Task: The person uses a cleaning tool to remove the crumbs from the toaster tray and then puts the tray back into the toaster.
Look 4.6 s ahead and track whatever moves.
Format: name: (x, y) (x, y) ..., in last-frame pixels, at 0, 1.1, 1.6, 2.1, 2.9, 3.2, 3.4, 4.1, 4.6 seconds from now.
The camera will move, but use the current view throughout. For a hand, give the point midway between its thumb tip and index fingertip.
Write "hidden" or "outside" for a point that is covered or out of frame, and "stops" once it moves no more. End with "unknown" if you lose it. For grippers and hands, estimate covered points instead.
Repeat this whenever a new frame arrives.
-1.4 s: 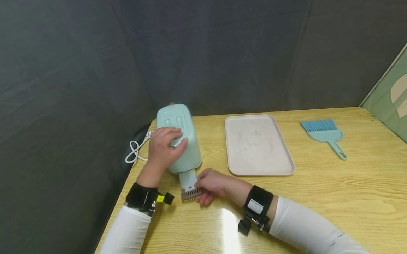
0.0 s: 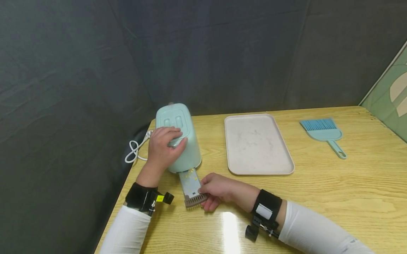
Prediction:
metal toaster crumb tray: (191, 186) (194, 188) (195, 190) (195, 192) (200, 197) (205, 197) (209, 195) (219, 175) (217, 157)
right hand: (204, 192) (207, 198) (209, 200) (210, 203) (218, 210) (222, 210) (226, 207) (234, 188) (230, 170)

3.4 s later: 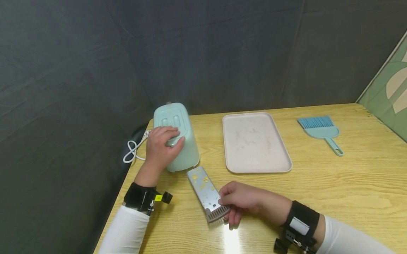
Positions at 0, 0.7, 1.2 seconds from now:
metal toaster crumb tray: (207, 193) (217, 174) (215, 155)
right hand: (224, 205) (232, 186) (228, 169)

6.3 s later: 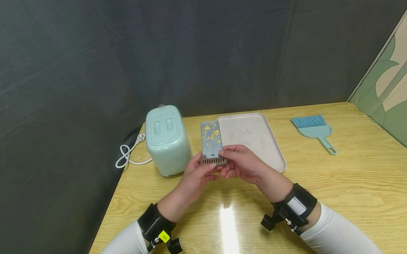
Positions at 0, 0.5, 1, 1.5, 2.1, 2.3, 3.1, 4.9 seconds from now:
left hand: (219, 156) (218, 155) (217, 156) (217, 156) (215, 155) (214, 155) (211, 155) (209, 153)

